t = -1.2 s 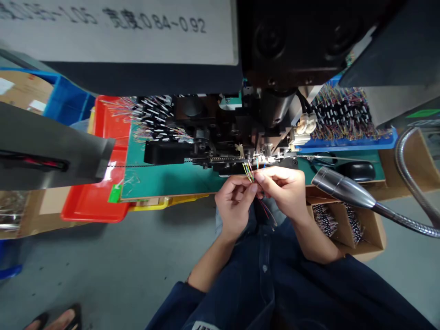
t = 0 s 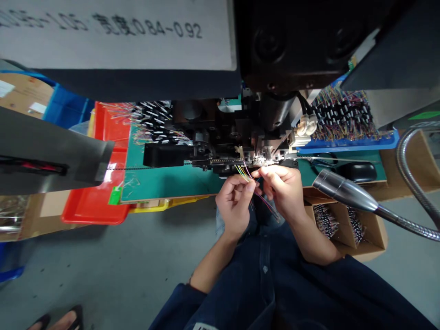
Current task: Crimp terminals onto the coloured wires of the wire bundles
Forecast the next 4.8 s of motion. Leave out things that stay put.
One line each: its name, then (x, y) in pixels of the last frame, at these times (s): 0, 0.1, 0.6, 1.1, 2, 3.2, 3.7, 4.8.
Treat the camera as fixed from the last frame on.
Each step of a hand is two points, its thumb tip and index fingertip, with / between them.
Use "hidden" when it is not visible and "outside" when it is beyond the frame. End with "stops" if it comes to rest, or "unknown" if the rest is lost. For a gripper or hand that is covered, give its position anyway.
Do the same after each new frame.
right hand: (259, 167)/(250, 175) (259, 166)/(250, 174) (255, 171)/(251, 181) (259, 165)/(252, 178) (256, 172)/(255, 185) (253, 181)/(249, 184) (259, 166)/(253, 177) (260, 166)/(253, 179)

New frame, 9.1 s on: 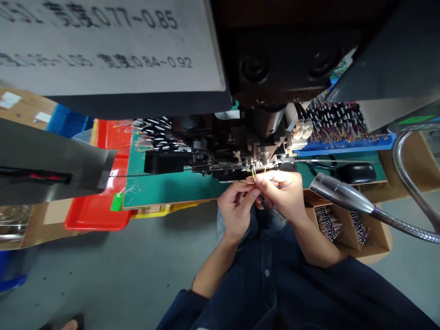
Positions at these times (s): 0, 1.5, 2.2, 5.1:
left hand: (258, 187)/(254, 192) (258, 188)/(255, 189) (254, 187)/(250, 190) (185, 169)/(183, 163)
right hand: (252, 175)/(248, 183) (254, 175)/(249, 183) (256, 169)/(249, 177) (323, 201)/(315, 201)

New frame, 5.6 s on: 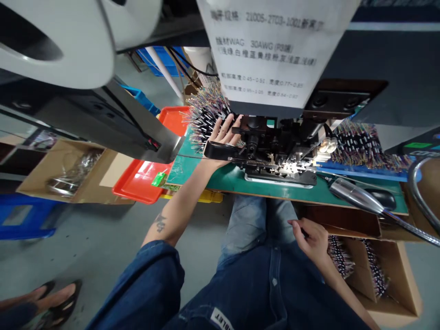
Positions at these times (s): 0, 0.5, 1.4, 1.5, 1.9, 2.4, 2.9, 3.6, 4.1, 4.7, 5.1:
black-sleeved coloured wire bundle: hidden hidden hidden hidden hidden (254, 217) (275, 224) (280, 216) (281, 214) (282, 211) (282, 210)
left hand: (242, 144)/(247, 130) (245, 133)/(241, 122) (222, 157)/(223, 150) (221, 159)/(224, 156) (211, 181)/(218, 172) (252, 221)/(247, 225) (280, 216)/(280, 207) (289, 213)/(273, 198) (277, 204)/(281, 208) (290, 217)/(276, 214) (289, 216)/(276, 215)
right hand: (294, 222)/(289, 227) (284, 222)/(281, 228) (273, 221)/(270, 226) (276, 221)/(273, 227) (272, 221)/(270, 228) (250, 233)/(248, 226) (271, 237)/(265, 245) (283, 202)/(279, 198) (285, 199)/(285, 203) (283, 204)/(282, 207) (280, 208)/(282, 211)

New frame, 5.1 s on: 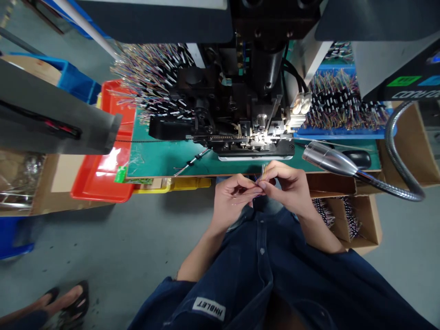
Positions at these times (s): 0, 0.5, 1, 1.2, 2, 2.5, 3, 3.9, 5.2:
black-sleeved coloured wire bundle: (259, 187) (260, 189) (259, 185) (258, 184) (253, 169) (251, 164) stops
left hand: (266, 192)/(254, 192) (263, 184)/(254, 189) (269, 195)/(257, 192) (268, 186)/(257, 185) (251, 165)/(249, 169) (250, 159)/(247, 164) stops
right hand: (256, 185)/(260, 188) (270, 171)/(263, 163) (260, 174)/(256, 178) (259, 173)/(254, 178) (256, 155)/(247, 159) (257, 146)/(248, 156) stops

